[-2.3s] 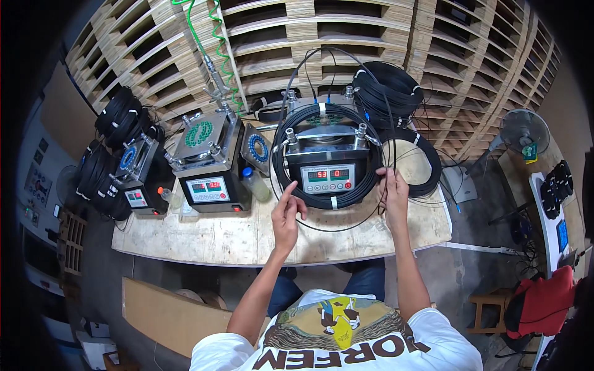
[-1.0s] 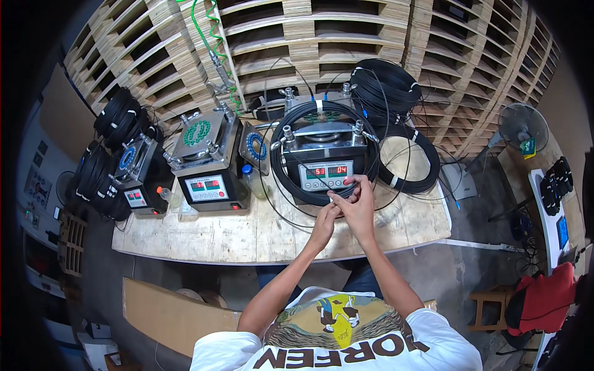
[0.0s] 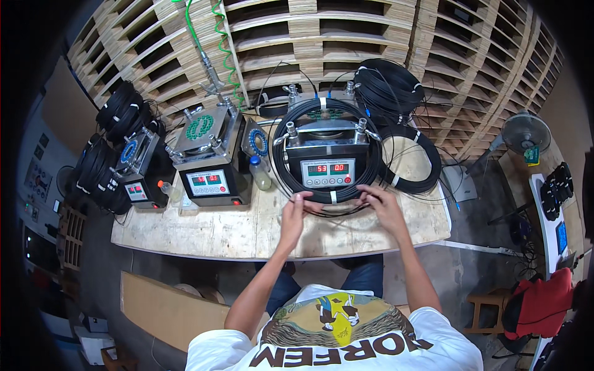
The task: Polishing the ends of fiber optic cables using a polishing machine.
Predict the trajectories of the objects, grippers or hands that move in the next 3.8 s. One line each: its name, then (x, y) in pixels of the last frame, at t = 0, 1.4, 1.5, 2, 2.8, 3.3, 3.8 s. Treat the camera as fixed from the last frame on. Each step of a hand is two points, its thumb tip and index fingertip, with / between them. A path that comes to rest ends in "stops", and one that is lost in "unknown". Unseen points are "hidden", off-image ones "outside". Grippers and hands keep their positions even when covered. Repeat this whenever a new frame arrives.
thin black fiber optic cable loop: (332, 214) (329, 222) (329, 222) (329, 214) (328, 210) (323, 202) (326, 200)
left hand: (299, 194)/(312, 195) (262, 156)/(257, 151) (259, 154)/(252, 147) (254, 155)/(253, 153) (275, 146)/(261, 130) (244, 132)/(239, 121) (255, 132)/(252, 122)
right hand: (369, 196)/(360, 188) (397, 157)/(397, 148) (400, 157)/(399, 146) (401, 147)/(402, 133) (388, 123)/(388, 118) (391, 121)/(390, 106) (387, 121)/(386, 109)

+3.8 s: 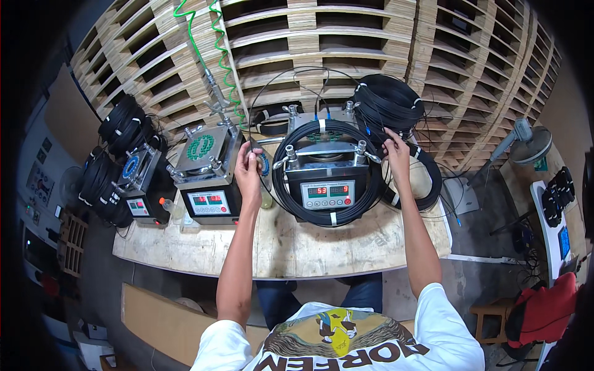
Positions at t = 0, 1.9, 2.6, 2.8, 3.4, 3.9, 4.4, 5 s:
thin black fiber optic cable loop: (327, 221) (328, 221) (329, 221) (326, 222) (327, 241) (326, 246) (330, 247) (331, 245)
left hand: (256, 153)/(253, 143) (268, 130)/(265, 141) (276, 127)/(261, 125) (275, 132)/(246, 127) (260, 174)/(260, 166) (273, 220)/(271, 216) (293, 228)/(302, 227) (281, 224)/(276, 220)
right hand: (388, 141)/(387, 127) (377, 123)/(375, 134) (377, 124)/(377, 118) (383, 122)/(388, 115) (395, 154)/(394, 146) (387, 209)/(391, 205) (376, 216)/(378, 215) (388, 207)/(387, 210)

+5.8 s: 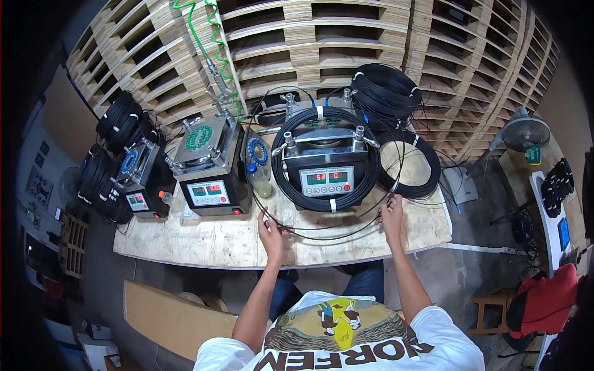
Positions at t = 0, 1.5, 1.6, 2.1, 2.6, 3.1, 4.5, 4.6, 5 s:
thin black fiber optic cable loop: (329, 237) (318, 233) (317, 233) (321, 226) (322, 227) (326, 227) (327, 225) (326, 229) (327, 245)
left hand: (274, 217)/(271, 208) (266, 207)/(267, 202) (269, 207)/(268, 202) (302, 216)/(280, 194) (304, 212)/(283, 193) (301, 210)/(286, 194) (274, 120)/(273, 118) (270, 117)/(274, 119) (263, 137)/(276, 140)
right hand: (387, 201)/(391, 196) (324, 231)/(323, 226) (328, 231)/(327, 225) (330, 226)/(327, 217) (330, 233)/(328, 225) (339, 233)/(341, 226) (382, 116)/(378, 120) (382, 114)/(376, 118) (383, 129)/(377, 135)

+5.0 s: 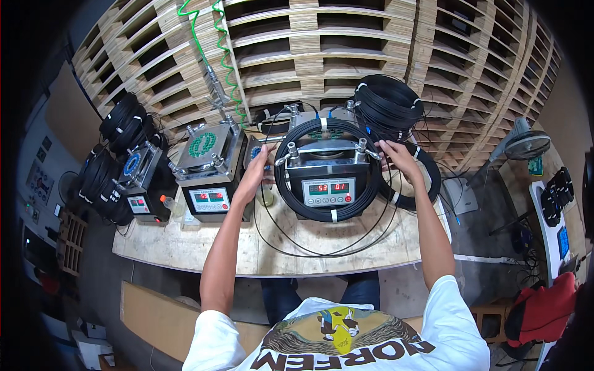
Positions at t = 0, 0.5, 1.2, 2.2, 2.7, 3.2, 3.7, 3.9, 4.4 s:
left hand: (265, 146)/(278, 149) (264, 154)/(267, 146) (280, 116)/(285, 120) (294, 132)/(290, 110) (291, 127)/(282, 115) (294, 114)/(291, 117) (295, 122)/(289, 117) (295, 121)/(290, 118) (294, 124)/(284, 115)
right hand: (385, 140)/(378, 147) (392, 136)/(382, 139) (372, 118)/(374, 136) (360, 123)/(354, 120) (357, 117)/(355, 113) stops

